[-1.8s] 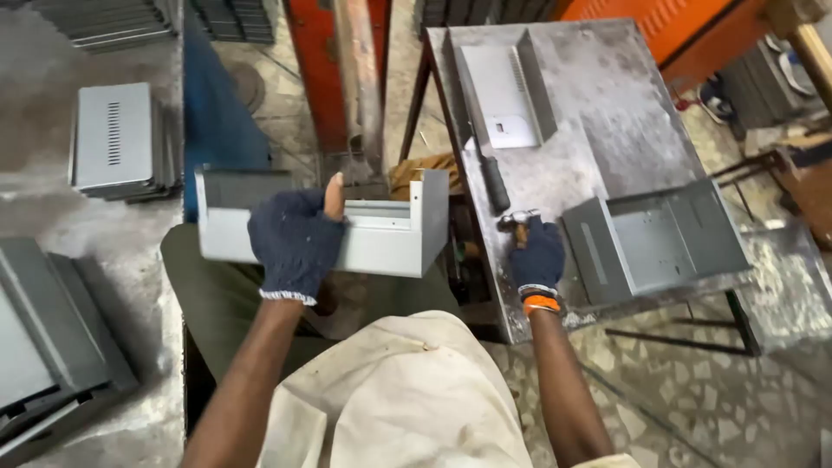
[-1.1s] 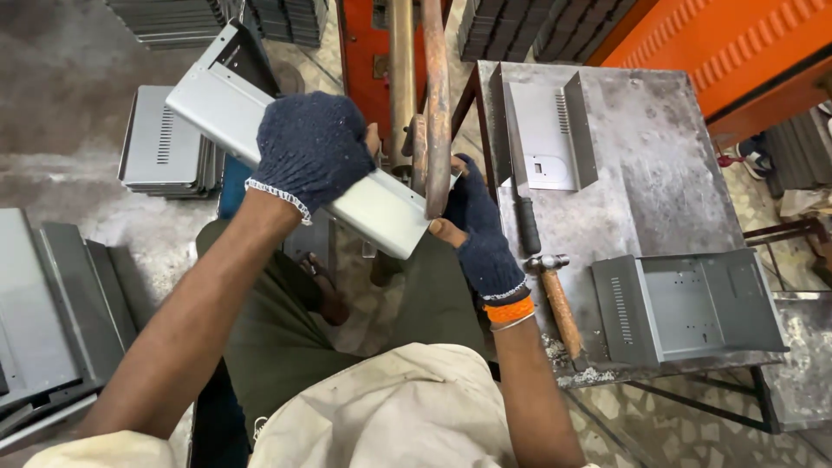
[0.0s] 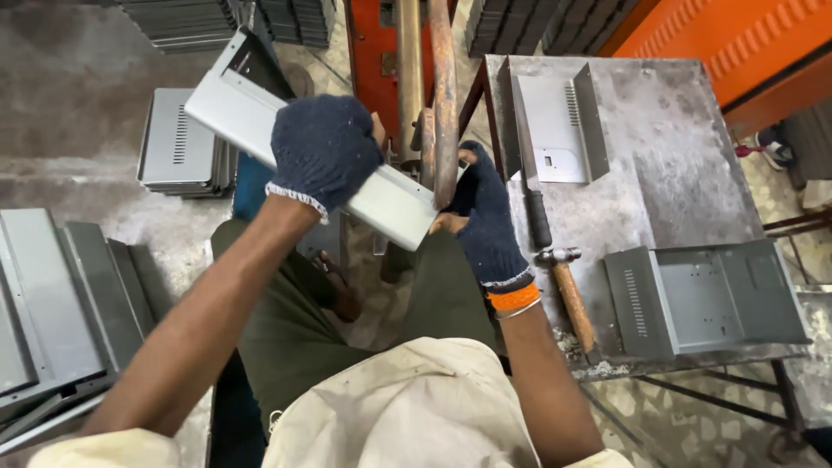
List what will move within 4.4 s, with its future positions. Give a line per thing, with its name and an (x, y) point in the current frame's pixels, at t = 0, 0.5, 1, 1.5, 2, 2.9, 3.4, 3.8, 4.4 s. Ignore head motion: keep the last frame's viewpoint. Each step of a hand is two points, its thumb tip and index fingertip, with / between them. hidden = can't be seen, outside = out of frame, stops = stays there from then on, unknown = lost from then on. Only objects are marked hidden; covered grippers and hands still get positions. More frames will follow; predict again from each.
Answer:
ball-peen hammer with wooden handle: (571, 298) (571, 298) (571, 298) (571, 298) (571, 298) (571, 298) (555, 304) (536, 332) (551, 288)
grey sheet-metal enclosure: (315, 156) (316, 152) (316, 151) (323, 158) (330, 146) (347, 202) (365, 276) (371, 273) (429, 313)
left hand: (376, 121)/(361, 138) (381, 131)/(366, 140) (382, 119)/(364, 129) (388, 141)/(373, 136) (390, 119)/(376, 114) (403, 156)/(374, 179) (382, 208)/(368, 235) (388, 205)/(371, 231) (438, 234)/(413, 273)
right hand: (420, 227)/(453, 154) (429, 223)/(459, 155) (439, 214)/(461, 151) (438, 222)/(457, 166) (458, 181)/(454, 148) (508, 200)/(519, 174) (554, 306)/(557, 287) (522, 328)/(513, 315) (544, 314)/(557, 281)

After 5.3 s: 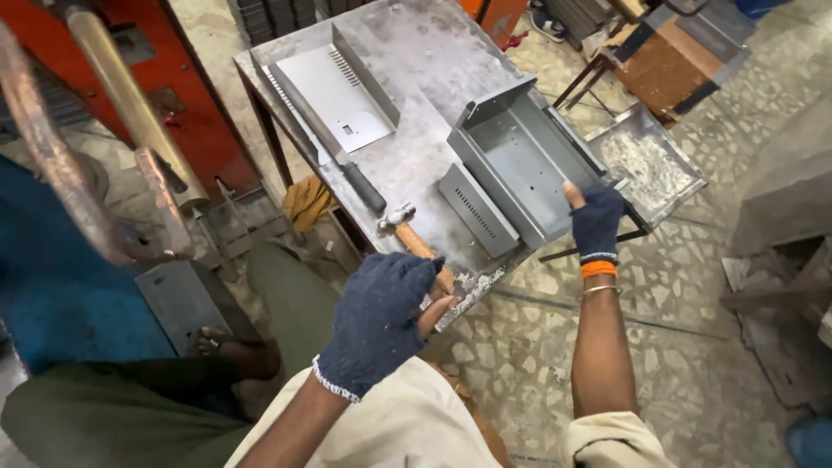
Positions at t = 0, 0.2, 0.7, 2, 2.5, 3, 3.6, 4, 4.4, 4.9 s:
grey sheet-metal enclosure: (530, 162) (511, 156) (488, 183) stops
grey folded sheet-metal chassis: outside outside outside outside (60, 316) (46, 321) (94, 84) (247, 154) (224, 212) (237, 205)
small grey vented end panel: outside outside outside outside outside outside (178, 353) (131, 324) (201, 296) (199, 282)
left hand: (451, 298)/(434, 284) (419, 296)/(396, 284) outside outside outside outside (156, 346)/(167, 326) (136, 329)/(145, 298) (180, 320)/(225, 313) (181, 300)/(206, 287)
right hand: (564, 185)/(573, 212) (522, 181)/(531, 199) (174, 382)/(191, 367) (14, 370)/(1, 305) (151, 345)/(150, 288) (131, 357)/(154, 297) (337, 129)/(321, 105) (312, 184)/(314, 166) (260, 260)/(277, 245) (281, 282)/(269, 247)

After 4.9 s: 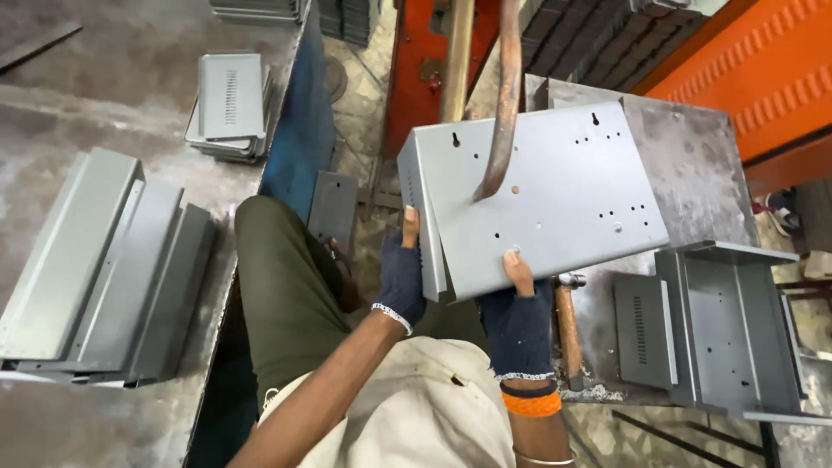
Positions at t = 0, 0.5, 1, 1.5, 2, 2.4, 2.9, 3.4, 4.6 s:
grey folded sheet-metal chassis: (539, 198) (547, 173) (555, 123) (548, 120) (549, 116) (526, 152) (550, 135) (553, 132) (552, 128)
small grey vented end panel: (421, 214) (432, 195) (441, 139) (431, 137) (433, 148) (482, 242) (504, 238) (509, 244) (499, 238)
left hand: (410, 219)/(417, 220) (473, 287)/(422, 176) (470, 226)/(415, 132) (469, 227)/(409, 132) (475, 235)/(405, 140) (420, 181)/(435, 141) (450, 178)/(470, 159) (452, 193)/(473, 177) (431, 159)/(456, 176)
right hand: (504, 269)/(508, 236) (515, 239)/(526, 223) (531, 184)/(529, 169) (519, 188)/(508, 164) (536, 178)/(534, 167) (575, 200)/(564, 195) (597, 196)/(584, 185) (595, 197)/(591, 183) (585, 197)/(570, 190)

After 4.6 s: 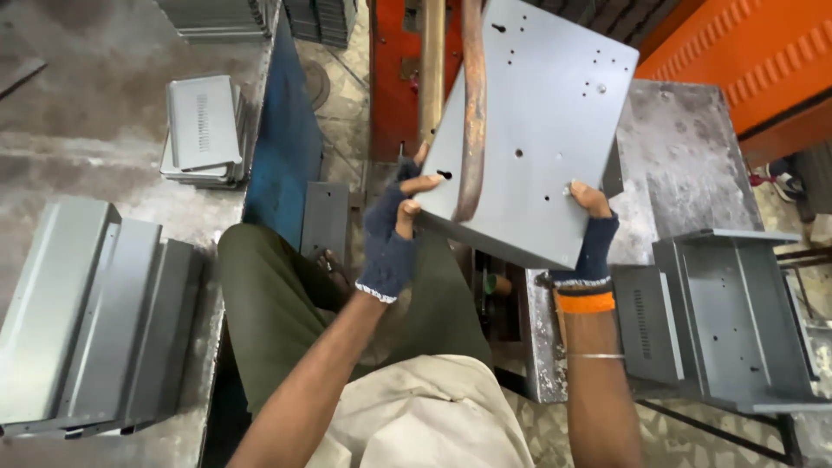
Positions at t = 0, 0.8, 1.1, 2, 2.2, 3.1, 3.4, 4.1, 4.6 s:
grey folded sheet-metal chassis: (526, 133) (528, 124) (523, 126) (462, 119) (449, 116) (488, 223) (540, 181) (547, 194) (539, 179)
small grey vented end panel: (487, 247) (522, 237) (505, 237) (429, 221) (413, 216) (430, 217) (434, 201) (436, 219) (430, 196)
left hand: (405, 181)/(433, 194) (476, 227)/(461, 186) (456, 223)/(422, 165) (373, 194)/(362, 160) (361, 188)/(351, 155) (460, 187)/(433, 147) (453, 209)/(432, 146) (450, 231)/(434, 164) (448, 198)/(433, 144)
right hand: (570, 195)/(556, 189) (585, 173)/(573, 165) (585, 182)/(571, 172) (519, 172)/(510, 162) (517, 167)/(504, 151) (502, 180)/(501, 180) (493, 156)/(506, 161) (492, 173)/(507, 184) (497, 154)/(505, 151)

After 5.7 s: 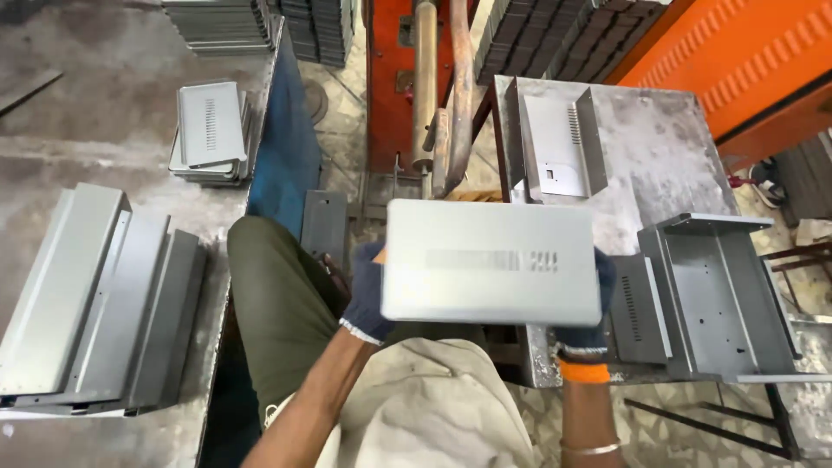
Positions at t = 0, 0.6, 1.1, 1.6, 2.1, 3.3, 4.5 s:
ball-peen hammer with wooden handle: hidden (562, 328) (499, 330) (575, 253) (577, 268) stops
grey folded sheet-metal chassis: (491, 279) (493, 257) (472, 259) (395, 227) (333, 139) (340, 140) (355, 134)
small grey vented end panel: (491, 261) (516, 210) (519, 203) (486, 217) hidden hidden hidden
left hand: (396, 235)/(406, 247) (424, 213)/(423, 236) (435, 210)/(435, 236) (409, 177)/(394, 203) (400, 117)/(378, 128) (408, 129)/(396, 122) (423, 120)/(408, 123)
right hand: (554, 255)/(548, 270) (575, 304)/(578, 308) (483, 305)/(508, 291) (564, 262)/(576, 244) (440, 201)/(470, 128) (451, 196)/(472, 138) (471, 165)/(484, 129)

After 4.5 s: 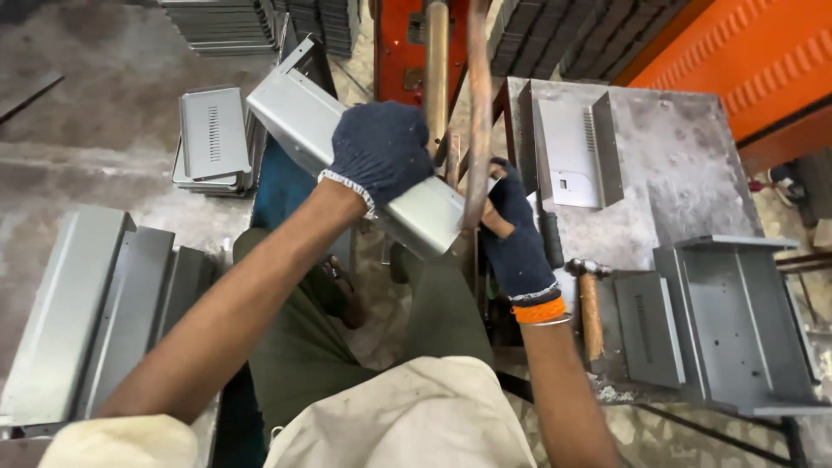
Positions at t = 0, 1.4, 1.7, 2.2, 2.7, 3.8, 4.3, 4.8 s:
ball-peen hammer with wooden handle: (590, 312) (550, 360) (548, 361) (569, 297) (571, 307) stops
grey folded sheet-metal chassis: (358, 162) (390, 270) (384, 270) (415, 306) (746, 320) (756, 329) stops
small grey vented end panel: hidden (489, 250) (486, 254) (522, 295) hidden (701, 313) stops
grey folded sheet-metal chassis: (62, 312) (62, 312) (62, 312) (62, 312) (62, 312) (62, 312) (62, 312) (109, 167)
left hand: (428, 150)/(413, 151) (431, 222)/(419, 247) (428, 220)/(416, 239) (484, 254)/(450, 299) (712, 422)/(713, 404) (466, 251)/(458, 259) (100, 314)/(1, 337) (131, 241)/(120, 172)
right hand: (479, 200)/(493, 161) (557, 344)/(550, 326) (542, 340)/(533, 336) (566, 302)/(576, 282) outside (571, 269)/(586, 270) (336, 272)/(334, 268) (207, 251)/(159, 161)

